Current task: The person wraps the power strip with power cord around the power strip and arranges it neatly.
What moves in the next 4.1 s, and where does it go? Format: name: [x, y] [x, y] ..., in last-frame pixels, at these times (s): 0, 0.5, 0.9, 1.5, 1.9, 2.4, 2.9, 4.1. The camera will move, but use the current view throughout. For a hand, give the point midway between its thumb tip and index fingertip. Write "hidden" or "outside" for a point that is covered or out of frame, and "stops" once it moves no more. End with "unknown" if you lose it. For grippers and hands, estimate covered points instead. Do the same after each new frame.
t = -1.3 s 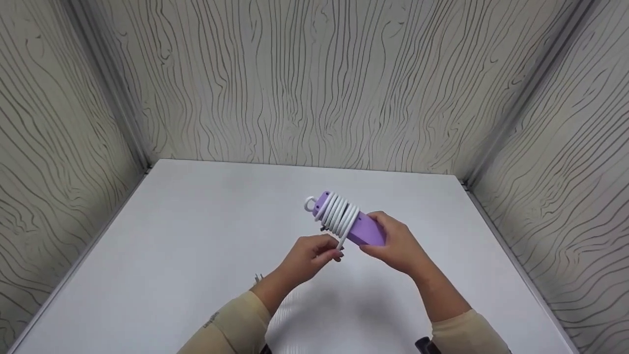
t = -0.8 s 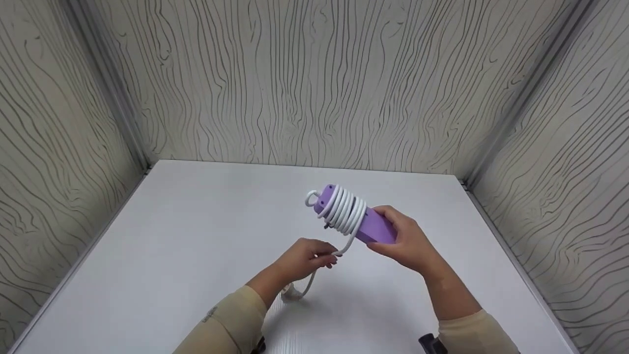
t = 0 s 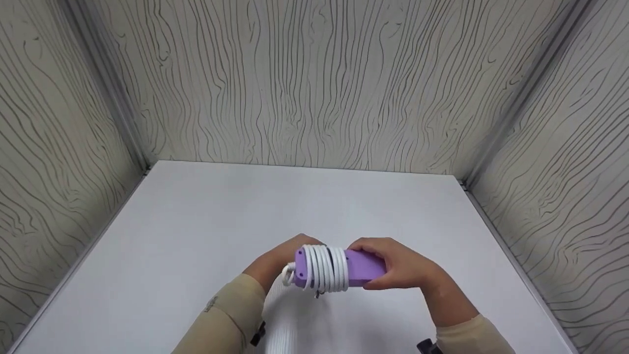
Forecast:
purple power strip with white cord: [336, 268] [333, 284] [330, 273] [346, 246] [342, 232] [344, 233] [328, 248] hidden
left hand: [333, 269] [336, 259] [342, 248] [348, 239] [350, 254] [339, 269] [326, 281] unknown
right hand: [361, 278] [360, 293] [357, 285] [361, 261] [363, 251] [365, 253] [349, 266] unknown

